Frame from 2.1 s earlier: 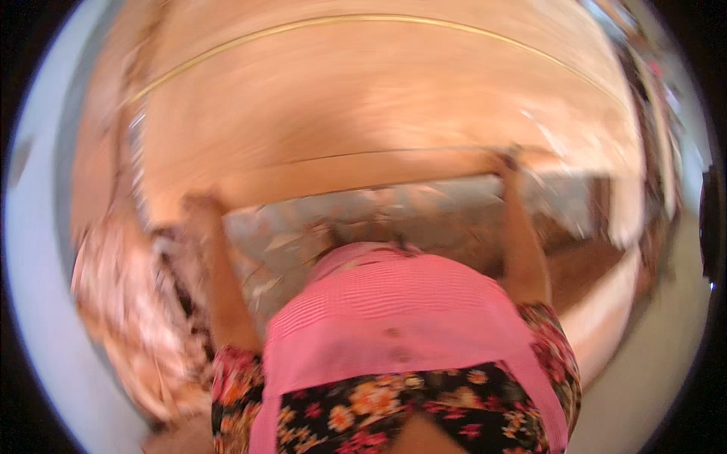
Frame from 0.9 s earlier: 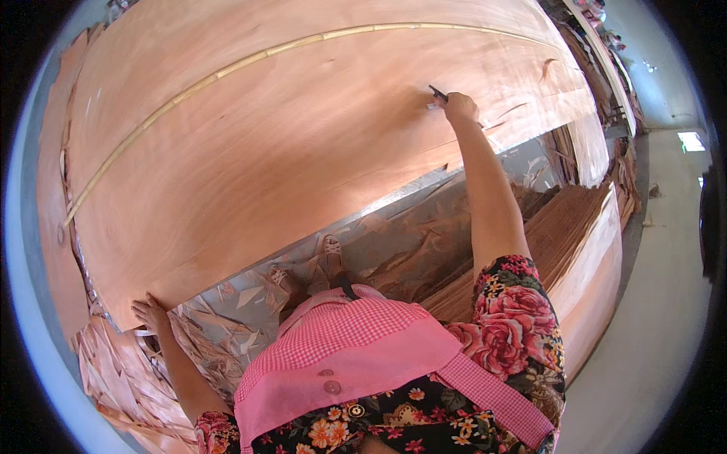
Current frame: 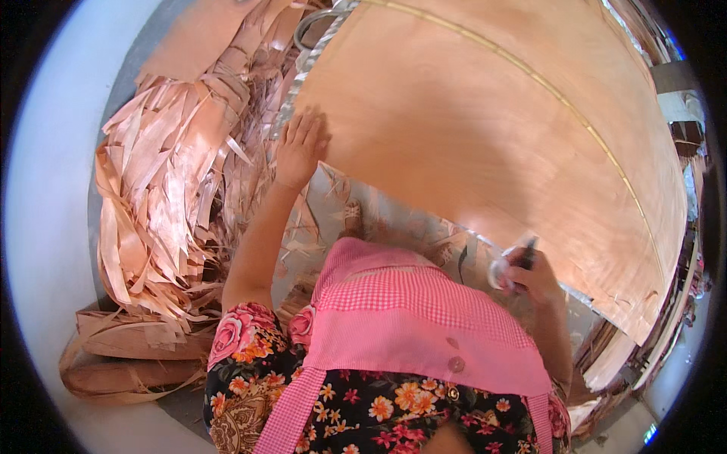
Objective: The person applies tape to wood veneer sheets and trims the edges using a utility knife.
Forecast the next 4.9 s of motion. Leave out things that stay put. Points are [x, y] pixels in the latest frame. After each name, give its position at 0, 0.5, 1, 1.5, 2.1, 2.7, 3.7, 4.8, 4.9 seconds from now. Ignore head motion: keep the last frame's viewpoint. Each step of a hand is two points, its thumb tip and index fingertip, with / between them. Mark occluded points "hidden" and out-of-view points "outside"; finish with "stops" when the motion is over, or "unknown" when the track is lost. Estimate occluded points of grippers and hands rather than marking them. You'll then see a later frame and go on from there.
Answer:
black utility knife: [527, 257] [362, 160] [341, 125] [418, 207] [455, 190] [484, 257] [545, 271] [591, 292] [592, 293]
white tape strip: [498, 272] [368, 180] [341, 152] [396, 200] [413, 204] [442, 221] [515, 222] [552, 263] [560, 257]
left hand: [323, 141]/[317, 117] [320, 151]/[316, 126] [313, 152]/[317, 118] [365, 151]/[373, 121] [422, 181]/[440, 175] [484, 231]/[483, 227] [558, 243]/[569, 231] [578, 288]/[589, 286] [580, 292]/[590, 287]
right hand: [509, 266]/[511, 262] [344, 166]/[347, 168] [322, 140]/[327, 144] [396, 209]/[400, 201] [438, 186]/[431, 190] [469, 265]/[474, 250] [540, 264]/[534, 265] [591, 293]/[588, 292] [591, 300]/[590, 299]

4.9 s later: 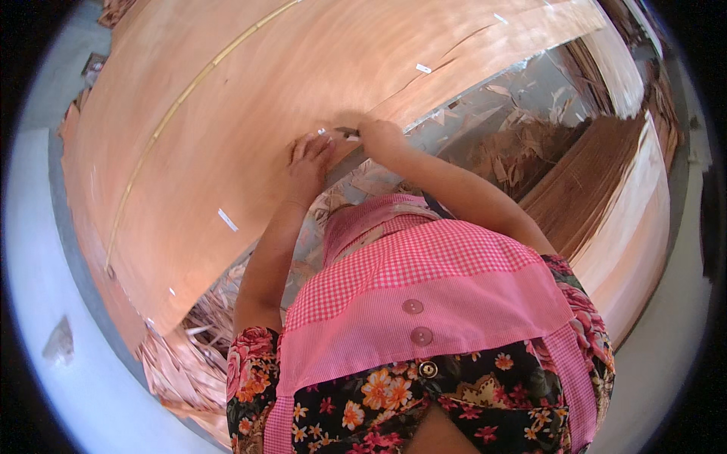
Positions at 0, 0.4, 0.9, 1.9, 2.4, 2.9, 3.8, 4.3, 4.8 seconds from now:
black utility knife: [349, 133] [395, 128] [371, 132] [437, 103] [401, 88] [422, 62] [162, 284] [145, 284] [151, 286]
white tape strip: [335, 135] [316, 169] [304, 168] [362, 155] [391, 102] hidden hidden hidden hidden
left hand: [329, 162]/[330, 141] [288, 184]/[289, 182] [360, 155]/[320, 142] [393, 158]/[381, 153] [367, 99]/[346, 94] [417, 129]/[402, 111] [255, 366]/[254, 362] [233, 382]/[234, 382] [135, 302]/[134, 297]
right hand: [359, 137]/[362, 135] [393, 144]/[394, 132] [383, 127]/[377, 121] [447, 116]/[425, 109] [400, 104]/[407, 108] [429, 71]/[429, 67] [167, 283]/[156, 286] [147, 283]/[138, 282] [148, 287]/[151, 285]

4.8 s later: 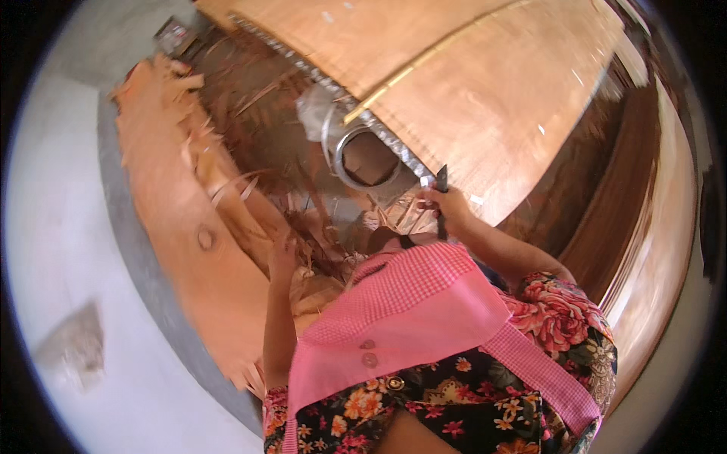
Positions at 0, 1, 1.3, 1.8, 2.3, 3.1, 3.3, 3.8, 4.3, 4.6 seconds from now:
black utility knife: [442, 184] [427, 150] [421, 140] [313, 61] [407, 33] [380, 52] [431, 65] [610, 291] [624, 381] [624, 398]
bamboo pole: [443, 45] [443, 45] outside outside [269, 69] [336, 97] [379, 121] [576, 333] [609, 405] [611, 416]
large wood veneer sheet: [466, 68] [389, 0] outside outside [470, 4] [475, 11] [498, 15] [587, 117] [661, 239] [667, 295]
left hand: [295, 244]/[292, 234] [242, 8]/[230, 2] [236, 9]/[230, 9] outside [355, 36]/[361, 26] [339, 93]/[347, 71] [363, 120]/[375, 100] [465, 190]/[477, 157] [577, 227]/[580, 218] [636, 303]/[642, 296]
right hand: [426, 188]/[426, 188] [455, 226]/[445, 229] [414, 138]/[432, 138] [300, 57]/[314, 59] [396, 21]/[394, 30] [357, 44]/[356, 52] [410, 59]/[406, 69] [609, 276]/[605, 276] [628, 374]/[626, 375] [626, 391]/[625, 392]

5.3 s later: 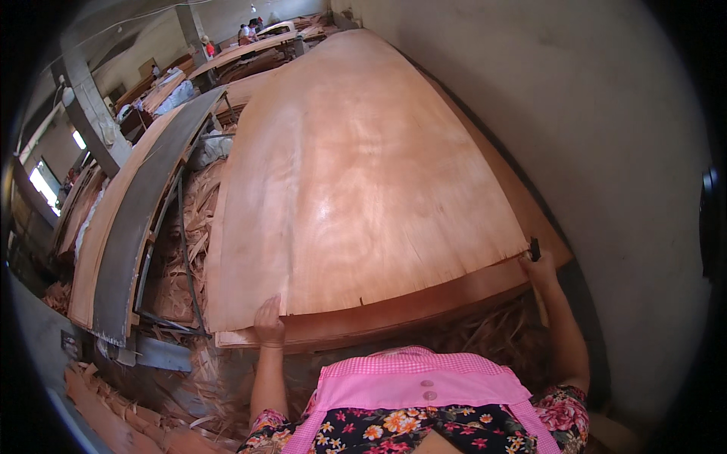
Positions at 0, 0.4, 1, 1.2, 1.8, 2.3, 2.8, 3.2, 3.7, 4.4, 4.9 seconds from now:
black utility knife: [534, 250] hidden hidden hidden hidden hidden hidden hidden hidden hidden [409, 287]
bamboo pole: [541, 306] hidden hidden hidden hidden hidden hidden hidden [574, 252] [484, 116] [333, 190]
large wood veneer sheet: [358, 182] [386, 191] [398, 198] [410, 197] [429, 223] [420, 242] [385, 243] [381, 202] [384, 187] [365, 189] [280, 154]
left hand: [274, 309]/[277, 297] [310, 315]/[315, 300] [331, 321]/[336, 308] [330, 327]/[336, 312] [311, 322]/[315, 305] [318, 325]/[316, 308] [328, 327]/[321, 311] [328, 330]/[326, 314] [331, 335]/[325, 317] [334, 331]/[328, 315] [300, 379]/[290, 365]
right hand: [521, 257]/[524, 259] [526, 270]/[526, 261] [526, 277]/[528, 271] [525, 280]/[528, 270] [520, 289]/[521, 269] [520, 288]/[520, 269] [517, 282]/[521, 264] [527, 279]/[530, 263] [584, 265]/[582, 253] [554, 272]/[559, 262] [398, 294]/[403, 300]

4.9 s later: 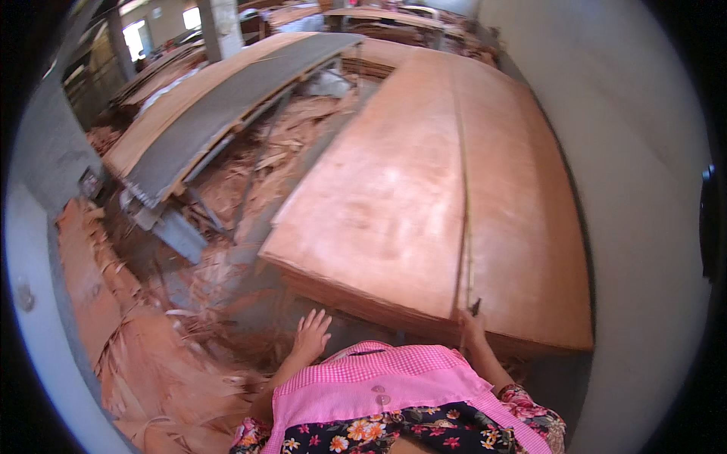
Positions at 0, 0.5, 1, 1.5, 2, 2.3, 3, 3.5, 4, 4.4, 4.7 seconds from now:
black utility knife: [475, 308] [330, 212] [164, 175] [134, 190] [131, 169] [125, 154] [119, 152] [122, 127] [142, 159] [140, 192] [149, 159]
bamboo pole: [466, 187] [317, 150] [164, 133] [112, 154] [108, 149] [116, 142] [107, 163] [107, 144] [119, 179] [115, 197] [126, 178]
large wood veneer sheet: [182, 100] [182, 100] [182, 100] [182, 100] [129, 144] [126, 140] [127, 121] [119, 121] [127, 127] [132, 127] [142, 121]
left hand: [328, 337]/[328, 319] [211, 312]/[211, 303] [132, 259]/[135, 258] [102, 216]/[103, 217] [98, 184]/[97, 186] [108, 173]/[107, 175] [119, 169]/[122, 168] [106, 142]/[111, 139] [105, 172]/[111, 172] [108, 174]/[113, 174] [125, 159]/[127, 161]
right hand: [462, 309]/[464, 316] [316, 216]/[317, 223] [161, 176]/[160, 181] [131, 194]/[135, 194] [129, 173]/[133, 167] [126, 151]/[128, 151] [114, 158]/[113, 157] [120, 130]/[120, 133] [140, 165]/[139, 170] [138, 195]/[140, 195] [146, 164]/[148, 165]

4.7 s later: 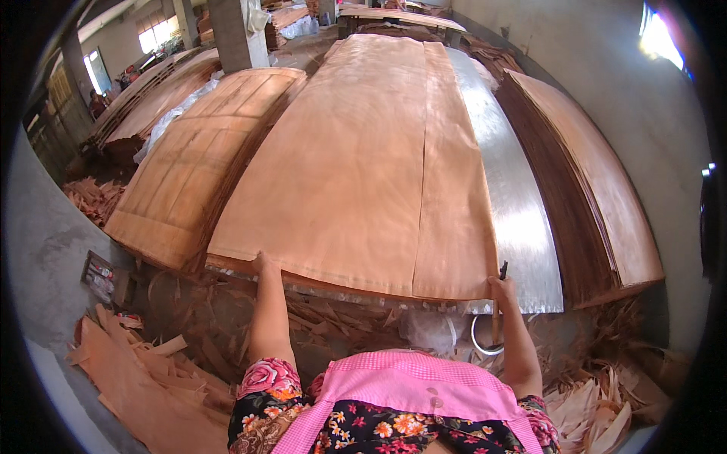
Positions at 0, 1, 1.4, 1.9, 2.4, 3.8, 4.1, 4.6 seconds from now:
black utility knife: [503, 272] [448, 270] [430, 265] [551, 266] [538, 289] outside outside outside
bamboo pole: [495, 323] [537, 301] [553, 291] stops
large wood veneer sheet: [363, 170] [355, 196] [385, 170] [469, 184] [494, 196] [525, 249] stops
left hand: [263, 249]/[266, 250] [254, 263]/[258, 266] [389, 297]/[387, 273] [392, 307]/[384, 272] [389, 296]/[376, 268] [459, 285]/[465, 267] [443, 291]/[448, 274] [405, 278]/[405, 262]
right hand: [490, 279]/[491, 281] [443, 275]/[455, 264] [434, 270]/[437, 268] [546, 269]/[544, 270] [533, 286]/[528, 294] outside outside [524, 447]/[526, 445]

